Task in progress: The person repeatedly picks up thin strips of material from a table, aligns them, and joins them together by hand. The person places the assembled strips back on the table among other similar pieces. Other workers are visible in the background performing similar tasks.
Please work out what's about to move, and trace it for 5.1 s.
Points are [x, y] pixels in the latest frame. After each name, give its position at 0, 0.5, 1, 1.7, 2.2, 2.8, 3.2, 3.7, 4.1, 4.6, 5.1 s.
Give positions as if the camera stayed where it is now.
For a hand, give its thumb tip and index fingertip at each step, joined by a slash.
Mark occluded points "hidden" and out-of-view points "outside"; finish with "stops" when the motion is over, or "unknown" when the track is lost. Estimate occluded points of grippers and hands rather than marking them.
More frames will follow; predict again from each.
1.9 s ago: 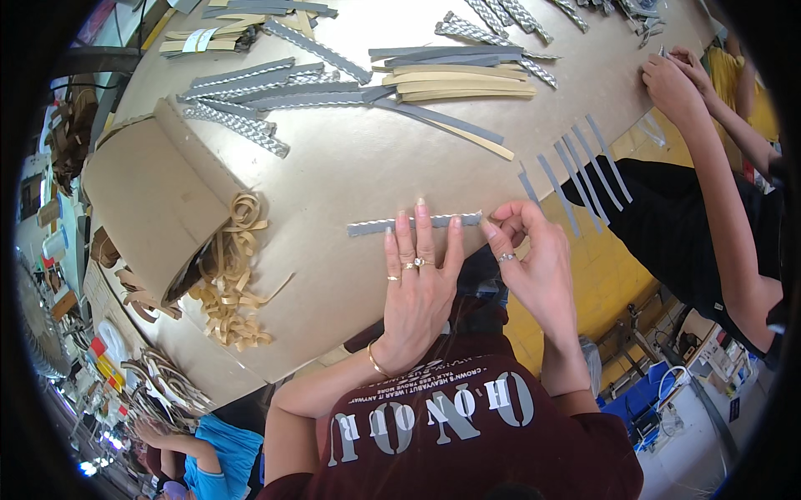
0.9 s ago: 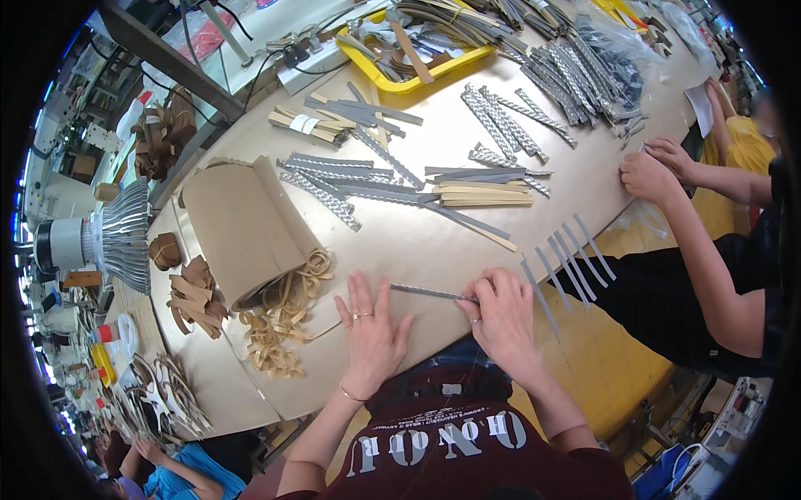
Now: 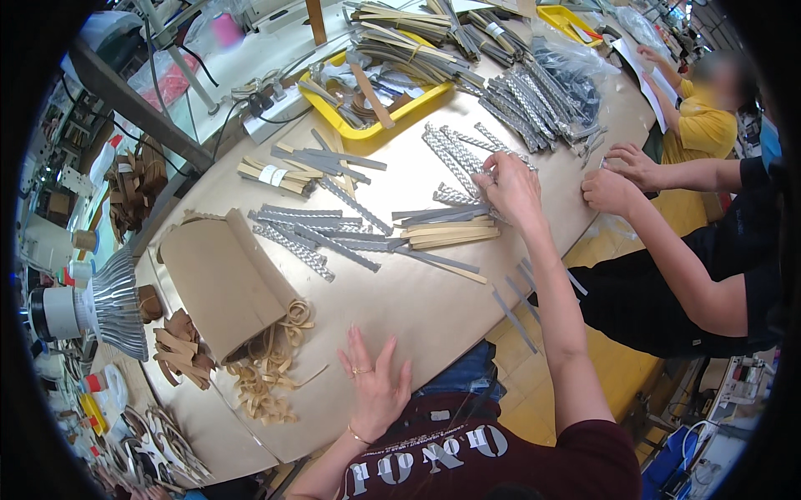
silver braided strip: hidden [435, 249] [415, 305] [428, 328] [428, 324] [428, 324] [409, 320] [408, 320] [409, 320] [427, 325] [423, 325]
thin gray strip: [514, 320] [514, 320] [514, 320] [510, 306] [451, 362] [424, 351] [407, 323] [407, 323] [432, 331] [430, 331] [425, 330]
left hand: [406, 366]/[392, 339] [412, 372]/[407, 349] [429, 345]/[418, 305] [452, 370]/[429, 326] [422, 369]/[418, 352] [403, 355]/[400, 346] [392, 346]/[386, 326] [394, 349]/[386, 327] [396, 348]/[389, 322] [394, 353]/[387, 323] [393, 355]/[385, 325]
right hand: [477, 177]/[489, 168] [481, 238]/[481, 244] [453, 313]/[459, 305] [508, 312]/[517, 320] [448, 371]/[460, 366] [416, 353]/[422, 342] [408, 325]/[418, 328] [406, 325]/[417, 329] [404, 326]/[416, 328] [431, 326]/[442, 329] [428, 327]/[440, 330]

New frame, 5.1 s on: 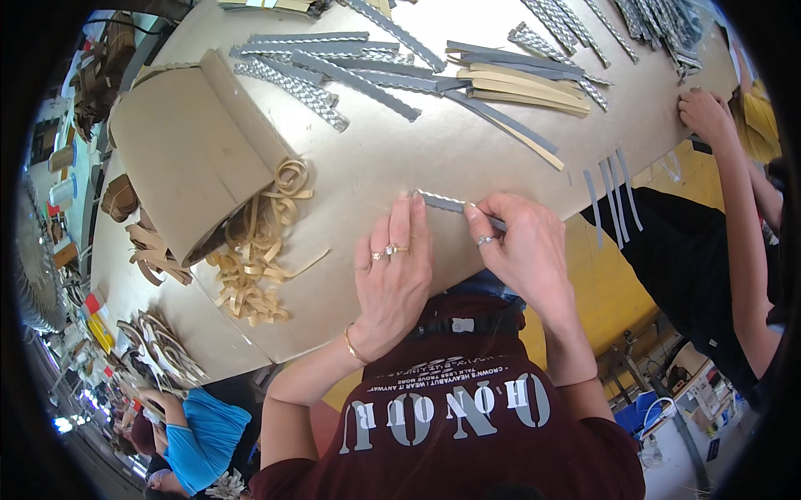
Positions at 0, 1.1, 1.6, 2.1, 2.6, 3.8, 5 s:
silver braided strip: [458, 203] [457, 207] [463, 208] [463, 208] [465, 208] [420, 52] [413, 24]
thin gray strip: [458, 209] [459, 212] [466, 214] [465, 214] [467, 214] [420, 53] [410, 26]
left hand: [417, 239]/[413, 199] [460, 259]/[470, 213] unknown
right hand: [472, 211]/[484, 216] [511, 224]/[520, 228] [527, 230]/[532, 232] [525, 230]/[530, 229] [532, 231]/[541, 215] [449, 100]/[471, 83] [586, 204]/[596, 201]

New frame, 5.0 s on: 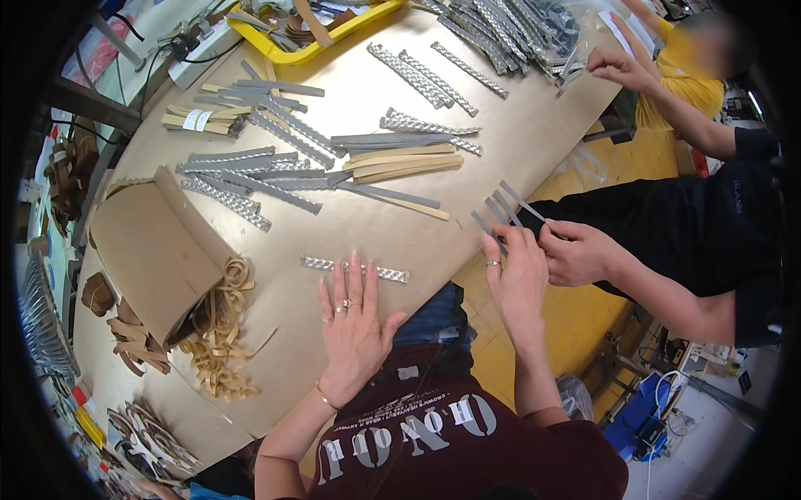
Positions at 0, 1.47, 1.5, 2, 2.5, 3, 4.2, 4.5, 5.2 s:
silver braided strip: [355, 270] [363, 269] [360, 269] [350, 263] [349, 261] [373, 264] [381, 267] stops
thin gray strip: [488, 231] [368, 276] [359, 274] [349, 266] [377, 269] [374, 269] [383, 272] stops
left hand: [399, 314]/[366, 266] [360, 302]/[347, 280] [358, 299]/[343, 276] [359, 300]/[342, 270] [358, 299]/[343, 266] [356, 298]/[340, 266] [392, 312]/[371, 264] [399, 312]/[397, 267] unknown
right hand: [487, 238]/[498, 232] [375, 285]/[384, 279] [374, 279]/[384, 275] [362, 263]/[374, 264] [358, 264]/[372, 264] [386, 267]/[401, 269] [428, 273]/[440, 276] [422, 271]/[437, 276] [442, 276]/[450, 279]

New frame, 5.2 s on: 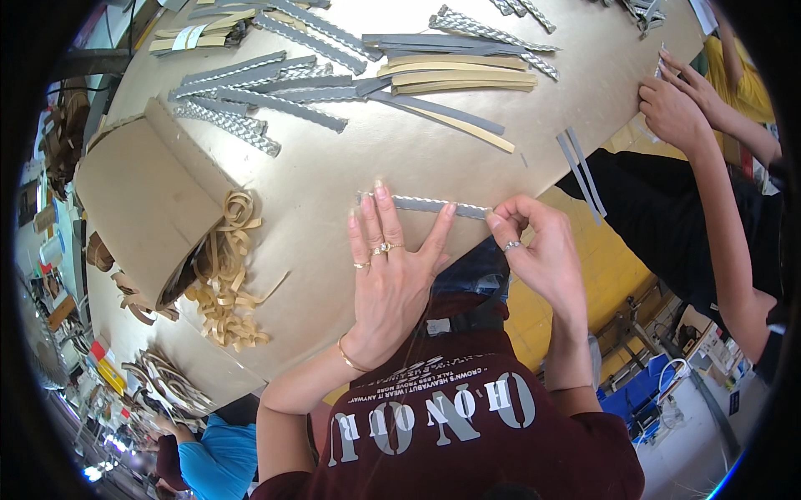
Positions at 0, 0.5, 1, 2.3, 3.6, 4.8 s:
silver braided strip: [425, 200] [427, 200] [427, 201] [290, 64] stops
thin gray strip: hidden hidden hidden hidden [403, 187] [295, 228]
right hand: [493, 220]/[501, 224] [494, 218]/[509, 208] [474, 225]/[493, 189] [489, 72]/[480, 58] [435, 234]/[434, 215] [339, 191]/[343, 159]

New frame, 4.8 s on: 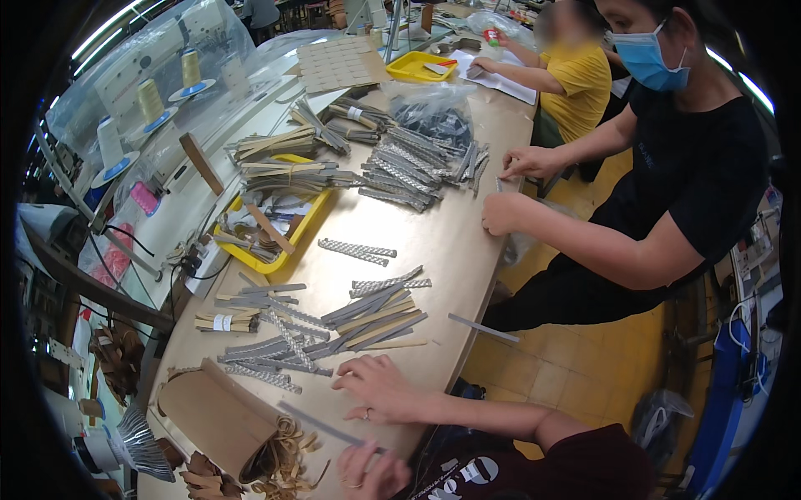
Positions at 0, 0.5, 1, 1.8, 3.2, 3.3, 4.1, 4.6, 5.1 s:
thin gray strip: [323, 426] [418, 353] [476, 292] [483, 299] stops
thin gray strip: hidden hidden hidden [358, 327] [361, 384] [357, 405] [357, 409] [352, 412] [307, 438]
left hand: [391, 457]/[377, 449] [457, 430]/[452, 407] [448, 438]/[447, 418] [447, 429]/[444, 413] [367, 412]/[347, 395] [373, 413]/[357, 396] [375, 418]/[372, 405] [370, 418]/[369, 407] [316, 442]/[325, 436]
right hand: [344, 404]/[340, 386] [425, 365]/[424, 387] [468, 289]/[495, 306] [369, 324]/[375, 313] [388, 377]/[387, 375] [383, 398]/[383, 397] [383, 406]/[389, 406] [380, 407]/[376, 403] [363, 430]/[353, 430]

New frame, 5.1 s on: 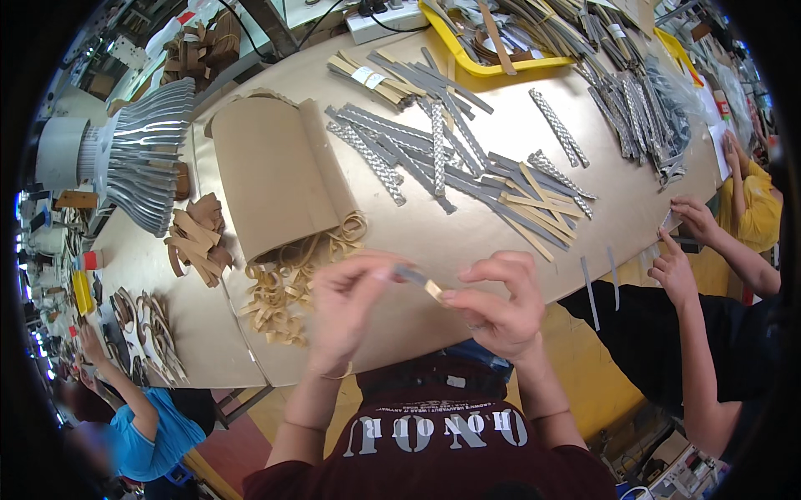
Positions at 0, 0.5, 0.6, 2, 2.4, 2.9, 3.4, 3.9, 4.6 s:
thin gray strip: [411, 274] [241, 303] [397, 272] [628, 245] [632, 259] [632, 259] hidden hidden hidden
tan backing paper strip: [434, 290] [374, 261] hidden hidden hidden hidden hidden hidden hidden
thin gray strip: hidden hidden hidden [526, 229] [507, 217] [524, 207] [524, 206] [518, 183] [533, 179]
left hand: [384, 274]/[399, 273] [231, 357]/[215, 329] [318, 342]/[301, 313] [466, 327]/[479, 311] [459, 318]/[469, 305] [462, 316]/[471, 304] [460, 315]/[469, 304] [461, 315]/[471, 302] [447, 271]/[459, 257]
right hand: [452, 299]/[449, 295] [388, 282]/[391, 270] [410, 278]/[415, 268] [626, 250]/[653, 244] [517, 223]/[526, 215] [546, 210]/[549, 208] [523, 226]/[538, 220] [516, 216]/[526, 205] [565, 158]/[560, 152]

